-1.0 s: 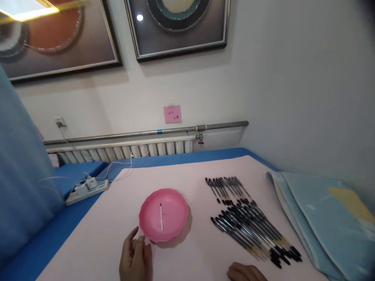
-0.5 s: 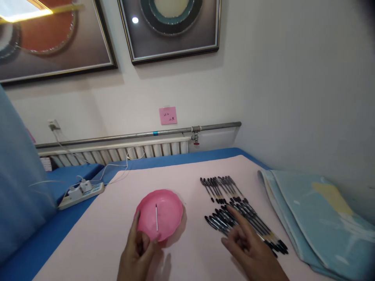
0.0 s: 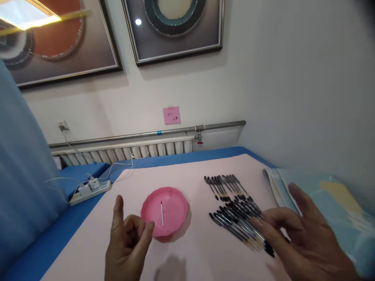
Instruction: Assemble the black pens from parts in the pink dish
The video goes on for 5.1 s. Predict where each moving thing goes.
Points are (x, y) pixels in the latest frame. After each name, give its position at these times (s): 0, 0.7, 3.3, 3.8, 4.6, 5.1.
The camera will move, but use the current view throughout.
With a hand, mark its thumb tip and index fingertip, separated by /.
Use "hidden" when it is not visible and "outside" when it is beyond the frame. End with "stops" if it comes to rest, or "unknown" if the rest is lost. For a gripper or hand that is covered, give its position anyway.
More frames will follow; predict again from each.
black pen with clear barrel: hidden hidden (193, 246) (187, 253) (188, 246) (187, 266)
left hand: (153, 224)/(116, 197) (161, 213)/(139, 192) (179, 226)/(185, 226) (181, 220)/(179, 233) (179, 221)/(182, 224) (162, 209)/(154, 224)

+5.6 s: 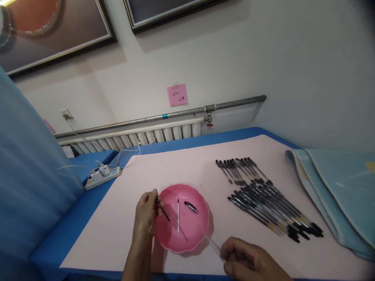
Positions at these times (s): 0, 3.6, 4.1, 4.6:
left hand: (159, 188)/(157, 196) (193, 211)/(197, 215) stops

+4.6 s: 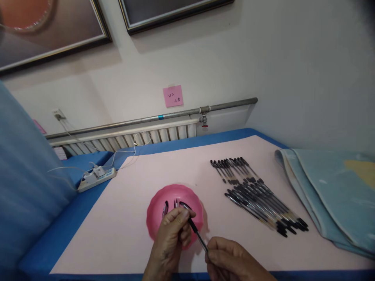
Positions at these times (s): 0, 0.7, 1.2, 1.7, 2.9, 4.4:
black pen with clear barrel: hidden hidden hidden (242, 207) (242, 207) (205, 241)

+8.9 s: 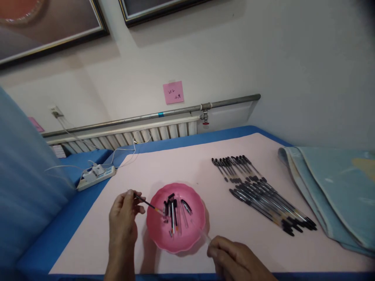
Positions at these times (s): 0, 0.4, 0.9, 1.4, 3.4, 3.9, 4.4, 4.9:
black pen with clear barrel: (192, 220) (188, 212) hidden hidden hidden hidden hidden hidden
black pen with clear barrel: (247, 204) (247, 204) (247, 204) (252, 209) (210, 252) (208, 249) stops
left hand: (139, 189)/(140, 194) (158, 191)/(161, 193) (174, 208)/(176, 212) (175, 209)/(174, 211) (196, 219)/(199, 223) (189, 214)/(192, 216) (190, 213)/(192, 216) (174, 202)/(170, 218)

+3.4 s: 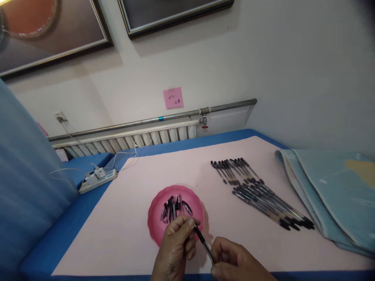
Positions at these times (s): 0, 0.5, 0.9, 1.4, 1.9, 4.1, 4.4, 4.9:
black pen with clear barrel: (206, 247) (204, 245) (204, 245) (203, 248) (205, 237) (221, 231) (228, 223) (231, 230)
left hand: (194, 218)/(197, 222) (188, 214)/(190, 216) (188, 213)/(190, 216) (173, 202)/(170, 218) (174, 205)/(175, 216) (167, 195)/(168, 194) (224, 254)/(215, 256) (225, 248)/(230, 278)

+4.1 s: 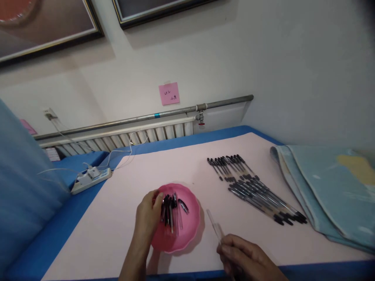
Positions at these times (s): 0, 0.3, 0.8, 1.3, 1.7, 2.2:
black pen with clear barrel: (217, 230) (225, 222) (226, 229) (226, 229) (225, 228) (225, 225)
left hand: (163, 193)/(164, 192) (220, 253)/(211, 255) (221, 247)/(226, 276) (219, 250)/(223, 272) (225, 255)/(213, 269) (203, 243)/(210, 277)
right hand: (220, 243)/(220, 259) (219, 223)/(224, 238) (219, 229)/(221, 244) (218, 230)/(219, 245) (217, 229)/(220, 246) (220, 218)/(223, 233)

